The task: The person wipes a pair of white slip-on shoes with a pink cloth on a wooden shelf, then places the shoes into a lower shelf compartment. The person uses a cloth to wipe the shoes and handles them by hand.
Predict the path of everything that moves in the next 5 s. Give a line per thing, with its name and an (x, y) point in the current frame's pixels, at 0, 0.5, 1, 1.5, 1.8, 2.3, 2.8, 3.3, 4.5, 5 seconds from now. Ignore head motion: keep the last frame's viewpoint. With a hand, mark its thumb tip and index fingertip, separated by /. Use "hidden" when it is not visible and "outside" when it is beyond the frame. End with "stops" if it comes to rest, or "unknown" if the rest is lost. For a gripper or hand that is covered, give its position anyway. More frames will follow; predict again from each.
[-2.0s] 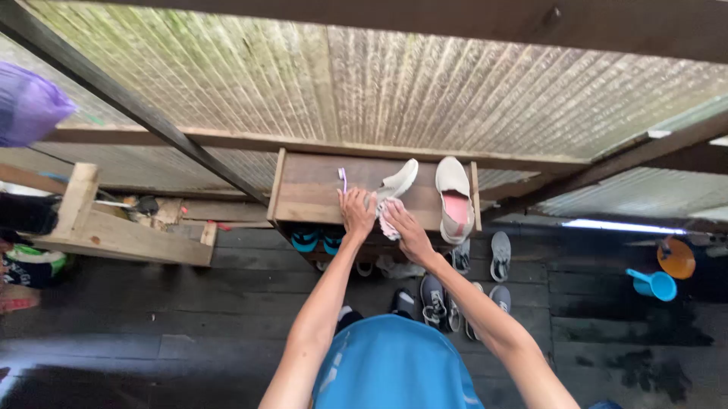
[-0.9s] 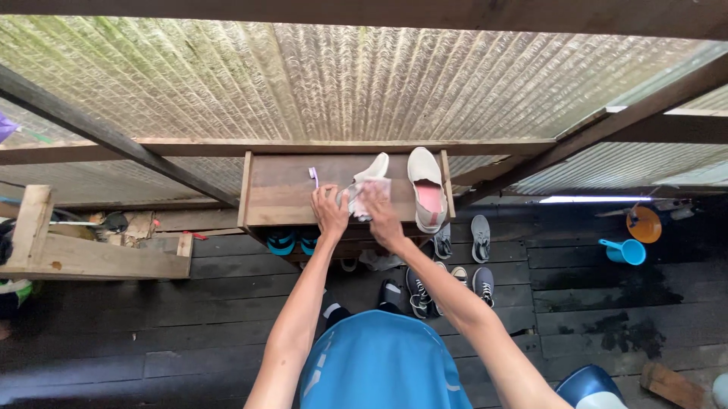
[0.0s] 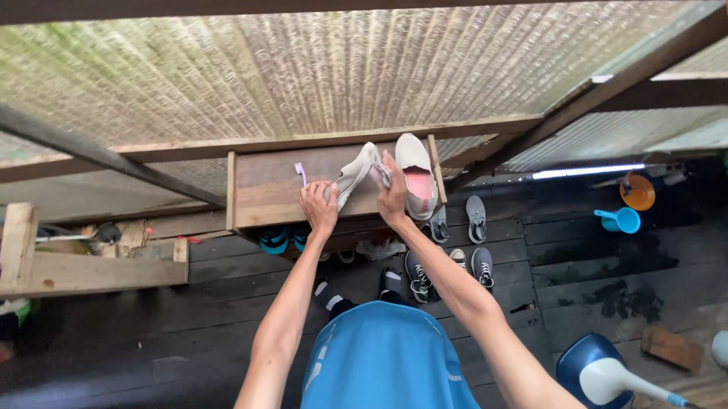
white slip-on shoe: (351, 175) (371, 168) (369, 172) (377, 172) stops
pink cloth: (381, 174) (378, 175) (391, 188) (379, 169) (372, 190) (385, 162) (374, 194) (379, 168) (377, 183) (398, 157)
left hand: (336, 185)/(332, 190) (357, 178)/(352, 187) stops
right hand: (377, 174)/(382, 154) (377, 186)/(373, 170) (392, 187)/(392, 181) (378, 179)/(376, 161) (370, 203)/(367, 187) (382, 169)/(382, 153) (370, 196)/(370, 188) (381, 180)/(375, 162) (377, 192)/(371, 174) (396, 168)/(398, 153)

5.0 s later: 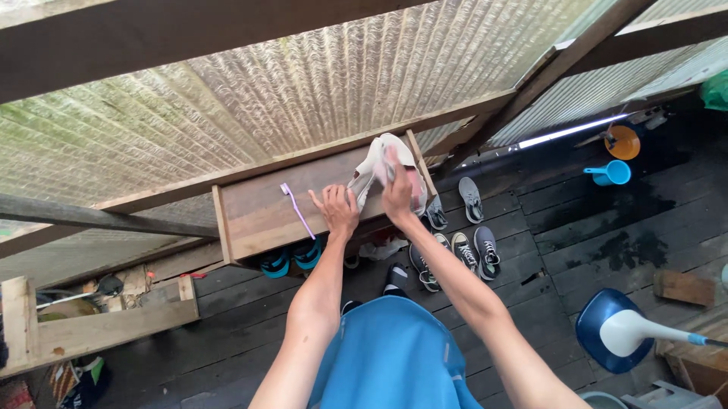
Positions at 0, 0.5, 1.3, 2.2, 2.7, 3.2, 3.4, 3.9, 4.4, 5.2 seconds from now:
white slip-on shoe: (365, 175) (365, 173) (359, 179) (353, 178) stops
pink cloth: (387, 160) (365, 192) (393, 160) (359, 190) (367, 158) (358, 201) (365, 199) (374, 159) (352, 196) (382, 161)
right hand: (386, 172)/(386, 156) (371, 201)/(359, 182) (393, 159)/(390, 151) (371, 197)/(362, 189) (369, 177)/(364, 157) (365, 214)/(357, 206) (368, 205)/(361, 203) (367, 168)/(371, 153) (350, 210)/(350, 208) (381, 169)/(392, 149)

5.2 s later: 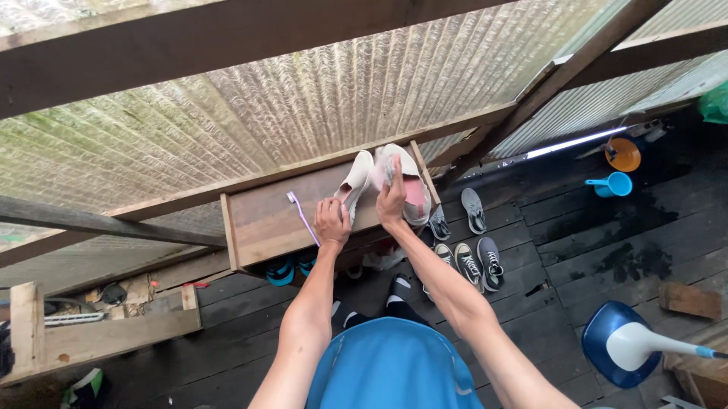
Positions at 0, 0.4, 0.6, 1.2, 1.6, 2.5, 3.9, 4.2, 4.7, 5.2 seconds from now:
white slip-on shoe: (354, 185) (355, 185) (353, 186) (353, 186) (353, 186) (356, 190) (352, 199) (355, 200) (356, 202) (361, 193)
pink cloth: (384, 169) (367, 181) (364, 191) (385, 181) (356, 209) (400, 196) (392, 190) (399, 180) (397, 182) (385, 173)
left hand: (344, 205)/(342, 208) (344, 205)/(341, 208) (345, 206)/(342, 209) (344, 207)/(340, 210) (345, 205)/(342, 206) (354, 192)/(353, 198) (367, 169)/(367, 173) (379, 175)/(378, 174) (367, 208)/(356, 185) (361, 227)/(343, 194)
right hand: (384, 177)/(395, 157) (363, 193)/(361, 179) (362, 202)/(361, 187) (387, 188)/(388, 177) (360, 221)/(353, 202) (407, 192)/(405, 195) (410, 194)/(392, 183) (398, 186)/(400, 178) (395, 187)/(395, 182) (390, 187)/(386, 168)

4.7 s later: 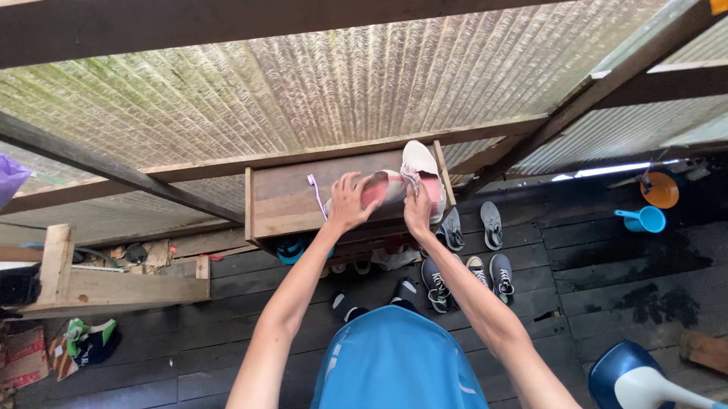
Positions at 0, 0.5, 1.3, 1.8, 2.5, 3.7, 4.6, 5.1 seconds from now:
white slip-on shoe: (369, 194) (375, 188) (377, 182) (377, 181) (370, 184) (366, 196) stops
pink cloth: (412, 181) (401, 171) (405, 167) (374, 186) (390, 172) (388, 194) (384, 206) (383, 229)
left hand: (378, 202)/(371, 178) (370, 221)/(357, 186) (376, 198)/(359, 184) (358, 192)/(360, 182) (359, 192)/(361, 183) (372, 197)/(370, 198) (369, 199)/(369, 198) (366, 190)/(367, 191)
right hand: (409, 186)/(410, 181) (404, 184)/(403, 166) (408, 173)/(401, 164) (387, 202)/(371, 182) (391, 187)/(388, 176) (393, 205)/(389, 195) (401, 215)/(385, 199) (395, 231)/(377, 225)

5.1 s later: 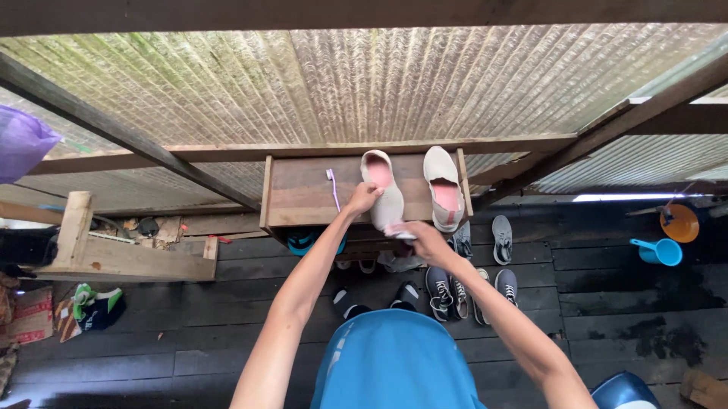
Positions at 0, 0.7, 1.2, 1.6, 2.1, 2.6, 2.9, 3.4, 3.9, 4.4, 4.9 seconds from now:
pink cloth: (399, 232) (386, 190) (389, 212) (393, 243) (390, 219) (438, 222) (455, 212) (463, 209) (468, 206) (420, 185) (424, 201)
left hand: (383, 190)/(384, 191) (373, 189)/(374, 198) (382, 186)/(379, 187) (382, 186)/(381, 188) (384, 192)/(382, 195) (391, 199)/(385, 181) (397, 190)/(400, 187) (407, 219)/(407, 191) (405, 209)/(420, 204) (406, 213)/(409, 178) (412, 203)/(412, 162)
right hand: (411, 235)/(394, 227) (400, 199)/(380, 187) (400, 224)/(379, 215) (411, 244)/(392, 236) (397, 228)/(380, 219) (448, 225)/(442, 220) (467, 207)/(464, 204) (475, 206)/(472, 205) (467, 208)/(480, 199) (434, 200)/(420, 176) (439, 209)/(417, 194)

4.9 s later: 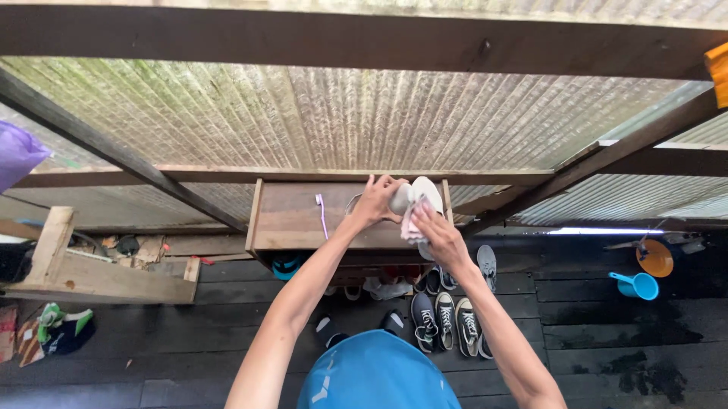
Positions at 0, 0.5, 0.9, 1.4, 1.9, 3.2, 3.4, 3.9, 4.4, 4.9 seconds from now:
white slip-on shoe: (383, 203) (378, 206) (377, 216) (380, 216) (373, 214) (372, 213) (372, 215) (371, 216) (298, 217) (272, 215)
pink cloth: (415, 220) (410, 202) (431, 202) (423, 203) (407, 192) (409, 218) (410, 217) (415, 213) (401, 216) (389, 216)
left hand: (404, 223)/(404, 183) (400, 221)/(406, 186) (402, 217)/(403, 206) (402, 211)/(389, 202) (375, 203)/(371, 207) (379, 222)/(371, 224) (380, 238)/(368, 237) (369, 245)/(367, 241) (300, 243)/(296, 242) (285, 234)/(280, 234)
right hand: (430, 228)/(408, 214) (424, 216)/(412, 198) (441, 199)/(435, 188) (424, 195)/(422, 193) (417, 210)/(406, 187) (416, 211)/(413, 205) (420, 210)/(417, 204) (424, 207)/(421, 203) (410, 209)/(409, 204) (396, 211)/(396, 207)

